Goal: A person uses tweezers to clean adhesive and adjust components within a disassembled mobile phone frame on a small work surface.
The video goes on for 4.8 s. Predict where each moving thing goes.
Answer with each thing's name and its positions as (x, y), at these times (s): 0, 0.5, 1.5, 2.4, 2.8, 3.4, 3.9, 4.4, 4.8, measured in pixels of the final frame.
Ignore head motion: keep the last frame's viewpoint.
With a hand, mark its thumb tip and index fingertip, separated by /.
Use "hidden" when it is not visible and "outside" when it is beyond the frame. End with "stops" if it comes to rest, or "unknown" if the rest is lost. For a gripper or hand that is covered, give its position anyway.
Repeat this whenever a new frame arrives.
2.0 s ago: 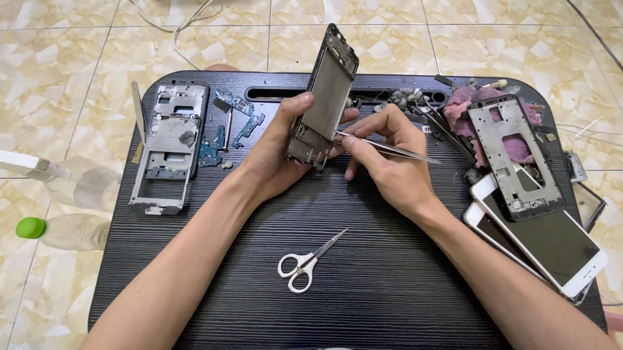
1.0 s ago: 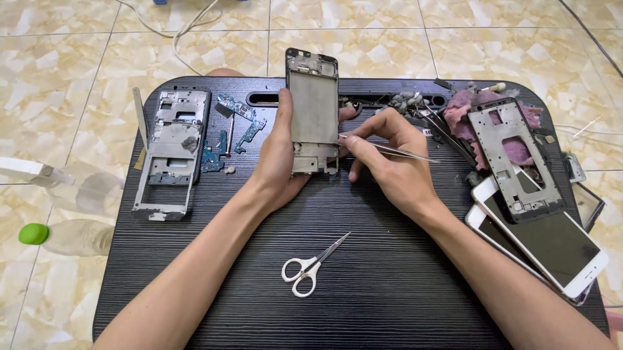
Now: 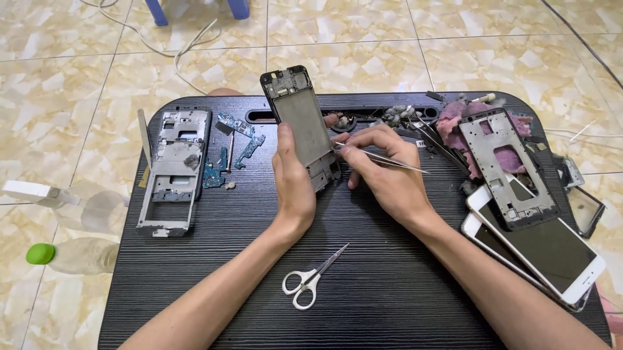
left hand: (280, 126)/(329, 117) (282, 126)/(330, 118) (281, 122)/(332, 126) (277, 120)/(335, 122) (280, 118)/(337, 124) (280, 119)/(340, 127) (279, 121)/(338, 129) stops

